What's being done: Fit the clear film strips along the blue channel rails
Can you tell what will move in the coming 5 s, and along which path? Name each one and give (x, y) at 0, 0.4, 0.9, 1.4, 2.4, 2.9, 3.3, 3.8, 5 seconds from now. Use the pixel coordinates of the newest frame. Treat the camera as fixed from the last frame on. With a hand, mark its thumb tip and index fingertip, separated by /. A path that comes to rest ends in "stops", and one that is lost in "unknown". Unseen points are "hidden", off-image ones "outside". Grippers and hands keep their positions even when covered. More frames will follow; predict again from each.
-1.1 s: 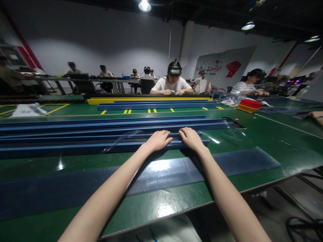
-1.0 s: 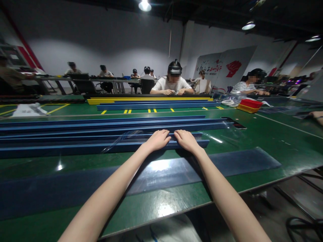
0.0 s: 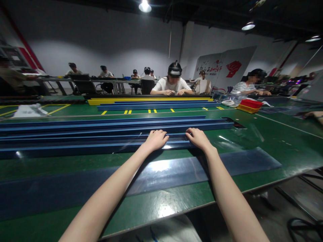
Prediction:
clear film strip: (177, 138) (174, 139) (174, 140) (173, 140) (175, 139) (172, 139) (171, 139) (165, 139) (150, 140)
left hand: (168, 136)/(167, 135) (169, 136)/(167, 134) (168, 135)/(166, 133) (166, 136)/(166, 133) (174, 140)/(173, 135) (169, 135)/(163, 138) (169, 135)/(165, 138) (175, 140)/(174, 138) (175, 140)/(173, 139)
right hand: (186, 134)/(186, 134) (175, 137)/(174, 135) (180, 136)/(179, 135) (179, 135)/(178, 134) (179, 135)/(179, 134) (190, 132)/(189, 133) (185, 133)/(185, 135) (185, 133)/(182, 133) (183, 133)/(182, 134)

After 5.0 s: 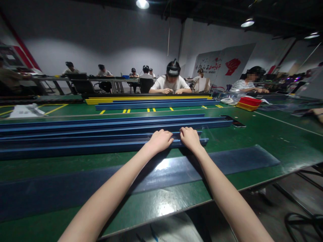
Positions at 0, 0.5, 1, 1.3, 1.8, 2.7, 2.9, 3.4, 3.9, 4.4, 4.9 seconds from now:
clear film strip: (149, 139) (144, 140) (142, 140) (142, 140) (139, 140) (138, 141) (138, 141) (137, 142) (136, 142) (133, 142) (130, 142)
left hand: (173, 138)/(172, 137) (169, 136)/(166, 138) (170, 136)/(165, 135) (175, 147)/(172, 131) (168, 148)/(171, 130) (168, 149)/(172, 133) (168, 149)/(172, 133) (171, 154)/(172, 134) (174, 144)/(172, 134) (165, 146)/(166, 135) (160, 146)/(161, 137)

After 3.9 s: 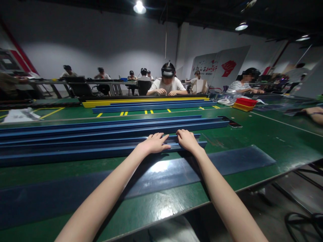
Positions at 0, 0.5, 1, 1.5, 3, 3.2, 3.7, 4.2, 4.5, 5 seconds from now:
clear film strip: (133, 145) (129, 145) stops
left hand: (171, 146)/(169, 136) (162, 148)/(163, 137) (157, 149)/(158, 139) (170, 146)/(168, 136) (163, 146)/(161, 139) (158, 146)/(157, 141) (172, 144)/(169, 137) (169, 145)/(167, 137) (169, 145)/(167, 138) (179, 147)/(178, 142)
right hand: (179, 135)/(177, 135) (185, 133)/(181, 134) (183, 134)/(181, 135) (179, 134)/(177, 134) (185, 135)/(181, 134) (186, 135)/(181, 134) (182, 135)/(178, 135) (183, 134)/(179, 134) (185, 135)/(180, 133) (191, 127)/(188, 128)

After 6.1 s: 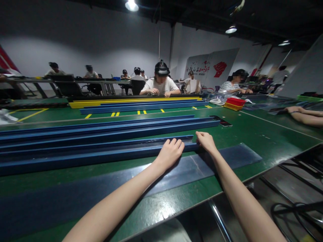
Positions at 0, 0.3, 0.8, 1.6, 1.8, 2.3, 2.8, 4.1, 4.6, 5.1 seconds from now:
right hand: (196, 132)/(197, 141) (196, 133)/(198, 141) (193, 135)/(198, 141) (193, 139)/(195, 141) (193, 139)/(195, 142) (192, 139)/(195, 143) (194, 141)/(195, 143) stops

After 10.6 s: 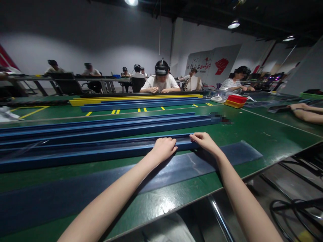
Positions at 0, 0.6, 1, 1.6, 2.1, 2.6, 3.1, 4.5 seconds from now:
left hand: (177, 148)/(173, 147) (163, 150)/(159, 148) (164, 149)/(159, 148) (164, 148)/(159, 145) (164, 148)/(159, 145) (163, 148)/(159, 145) (162, 149)/(156, 145) (157, 145)/(149, 142)
right hand: (190, 135)/(193, 143) (189, 135)/(193, 142) (185, 134)/(188, 141) (182, 132)/(186, 139) (184, 132)/(187, 139) (184, 132)/(188, 139) (170, 136)/(174, 140) (174, 131)/(177, 138)

